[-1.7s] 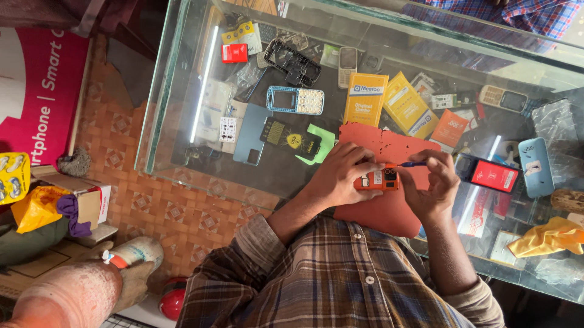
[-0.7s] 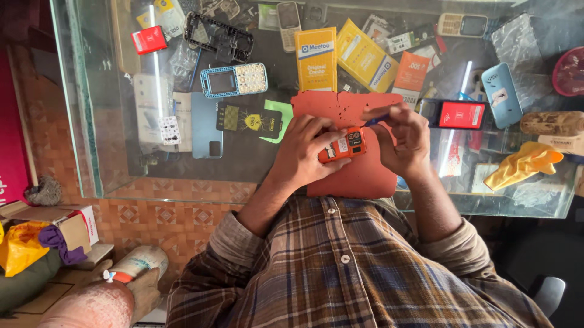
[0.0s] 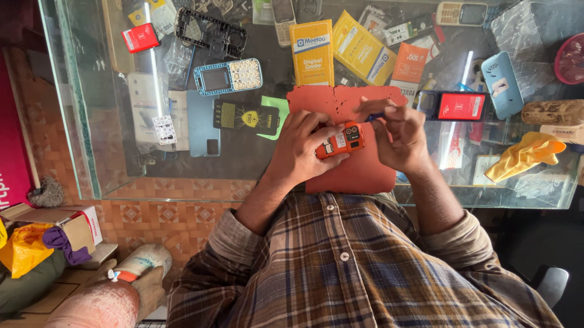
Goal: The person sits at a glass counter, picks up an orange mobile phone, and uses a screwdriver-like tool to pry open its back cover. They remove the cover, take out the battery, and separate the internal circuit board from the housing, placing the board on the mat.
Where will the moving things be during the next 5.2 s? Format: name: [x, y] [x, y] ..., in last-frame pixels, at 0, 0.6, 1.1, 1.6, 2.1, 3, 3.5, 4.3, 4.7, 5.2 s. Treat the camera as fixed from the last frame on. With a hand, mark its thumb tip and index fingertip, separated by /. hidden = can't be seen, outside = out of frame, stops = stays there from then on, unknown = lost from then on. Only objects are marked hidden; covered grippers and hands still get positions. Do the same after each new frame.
orange mobile phone: [339, 141] [339, 141] [338, 141] [339, 140] [331, 131] [321, 126] [331, 130] stops
blue screwdriver: [377, 117] [372, 119] [375, 118] [381, 119] [421, 126] [392, 171] [444, 122] [387, 134] [374, 140] [364, 146]
left hand: [344, 155]/[342, 129] [345, 156]/[342, 128] [343, 156]/[342, 128] [346, 157]/[344, 127] [327, 142]/[323, 126] [316, 128]/[313, 105] [325, 134]/[329, 111] [338, 147]/[334, 114] stops
right hand: [367, 126]/[387, 108] [365, 123]/[378, 111] [363, 127]/[384, 109] [371, 121]/[397, 105] [408, 112]/[394, 105] [385, 175]/[384, 164] [435, 123]/[443, 122] [380, 138]/[413, 133] [368, 141]/[390, 144] [362, 151]/[370, 153]

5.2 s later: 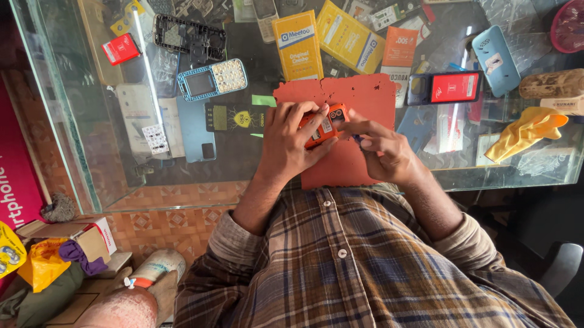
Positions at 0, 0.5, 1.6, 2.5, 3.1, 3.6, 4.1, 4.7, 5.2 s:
orange mobile phone: [324, 127] [324, 126] [325, 127] [327, 127] [313, 126] [312, 140] [324, 165] [323, 158] [331, 158]
blue screwdriver: [360, 138] [367, 128] [366, 133] [411, 111] [408, 110] [449, 79] [400, 108] [401, 115] [401, 115]
dark blue phone front cover with keypad: hidden hidden hidden hidden [314, 124] [313, 139] hidden hidden hidden
left hand: [333, 139]/[324, 109] [334, 139]/[325, 105] [334, 140]/[325, 109] [330, 145]/[323, 117] [324, 144]/[305, 109] [320, 157]/[306, 119] [332, 186]/[323, 149] [335, 161]/[319, 132] [335, 178]/[330, 141]
right hand: [358, 143]/[365, 145] [353, 130]/[375, 119] [363, 137]/[378, 132] [394, 115]/[436, 101] [394, 120]/[439, 93] [439, 100]/[471, 72] [401, 118]/[406, 114] [323, 104]/[328, 102] [421, 85]/[428, 82]

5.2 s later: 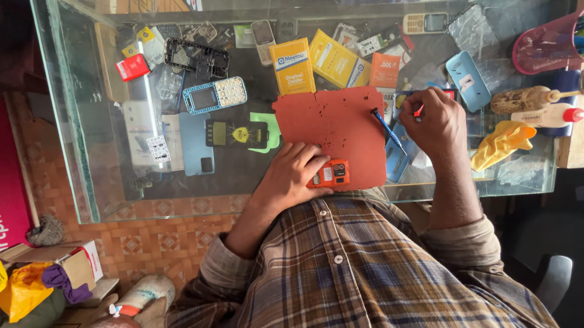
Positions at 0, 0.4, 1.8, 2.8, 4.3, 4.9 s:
orange mobile phone: [326, 174] [332, 166] [334, 165] [294, 132] [325, 130] [332, 138]
blue screwdriver: [389, 131] [389, 131] [389, 131] [397, 120] [408, 124] [408, 124]
dark blue phone front cover with keypad: hidden hidden hidden [294, 132] [328, 128] [337, 135]
left hand: [330, 193]/[324, 157] [337, 183]/[331, 150] [339, 183]/[334, 150] [274, 124]/[311, 113] [336, 146]/[306, 92] [342, 158]/[325, 102]
right hand: [406, 107]/[412, 104] [471, 168]/[462, 165] outside [397, 126]/[404, 125] [348, 164]/[334, 134] [346, 163]/[343, 145]

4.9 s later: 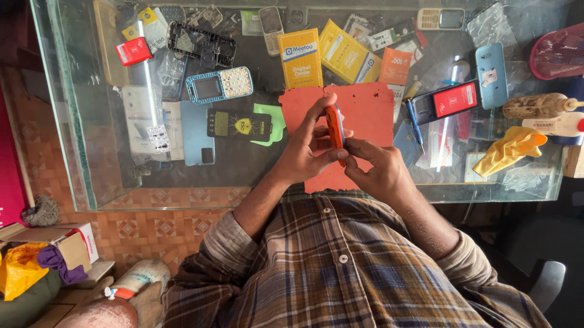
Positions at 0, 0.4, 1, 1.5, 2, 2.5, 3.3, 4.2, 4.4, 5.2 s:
orange mobile phone: [336, 133] [336, 133] [343, 135] [321, 131] [324, 141] [323, 142] [329, 145] [325, 142] [325, 144] [325, 147]
blue screwdriver: [414, 125] [414, 125] [414, 125] [414, 125] [414, 125] [407, 122] [390, 126] [385, 138] [395, 124] [389, 124]
dark blue phone front cover with keypad: [341, 130] [342, 131] [352, 136] [359, 126] [379, 110] stops
left hand: [346, 154]/[331, 96] [347, 163]/[330, 97] [356, 171]/[333, 97] [330, 154]/[327, 97] [343, 146]/[327, 119] [345, 145]/[332, 117] [309, 128]/[344, 114] [332, 143]/[338, 112] [332, 150]/[338, 113] [344, 141]/[338, 130]
right hand: [349, 159]/[347, 141] [347, 152]/[349, 130] [357, 135]/[357, 113] [381, 105]/[373, 93] [422, 119]/[424, 111] [406, 132]/[416, 129] [373, 132]/[394, 119] [375, 146]/[389, 128] [381, 130]/[399, 119] [377, 126]/[395, 116]

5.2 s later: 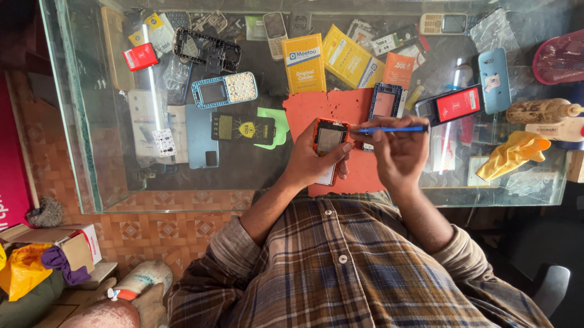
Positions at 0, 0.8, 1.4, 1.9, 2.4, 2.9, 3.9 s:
blue screwdriver: [392, 129] [388, 118] [386, 117] [378, 135] [387, 124] [374, 130] [376, 128]
left hand: [347, 146]/[342, 134] [348, 149]/[342, 137] [350, 151]/[346, 138] [354, 152]/[347, 141] [355, 154]/[349, 143] [353, 150]/[346, 140] [334, 156]/[348, 128]
right hand: [380, 131]/[398, 121] [381, 122]/[393, 113] [381, 122]/[385, 114] [363, 135]/[380, 129] [371, 127]/[390, 116] [362, 130]/[367, 130] [367, 134]/[380, 122]

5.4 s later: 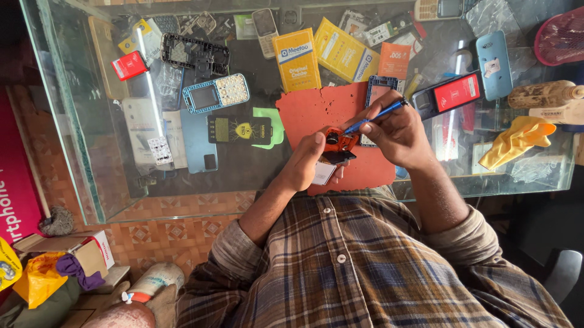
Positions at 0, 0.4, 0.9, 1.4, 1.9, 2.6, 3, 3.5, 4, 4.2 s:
blue screwdriver: [374, 117] [373, 119] [372, 119] [403, 117] [356, 141] [356, 140] [349, 137] [346, 145] [374, 125] [365, 125]
left hand: [316, 132]/[348, 139] [329, 139]/[347, 148] [324, 137]/[345, 150] [326, 138]/[349, 145] [328, 139]/[347, 154] [316, 132]/[341, 150] [312, 134]/[345, 145] [309, 134]/[346, 144] [333, 145]/[344, 136] [335, 149]/[347, 140]
right hand: [365, 127]/[374, 116] [365, 129]/[372, 119] [365, 129]/[372, 115] [379, 132]/[378, 130] [337, 147]/[342, 138] [338, 152]/[343, 140] [338, 149]/[343, 139] [342, 151]/[340, 139] [357, 137]/[356, 124] [345, 141]/[355, 128]

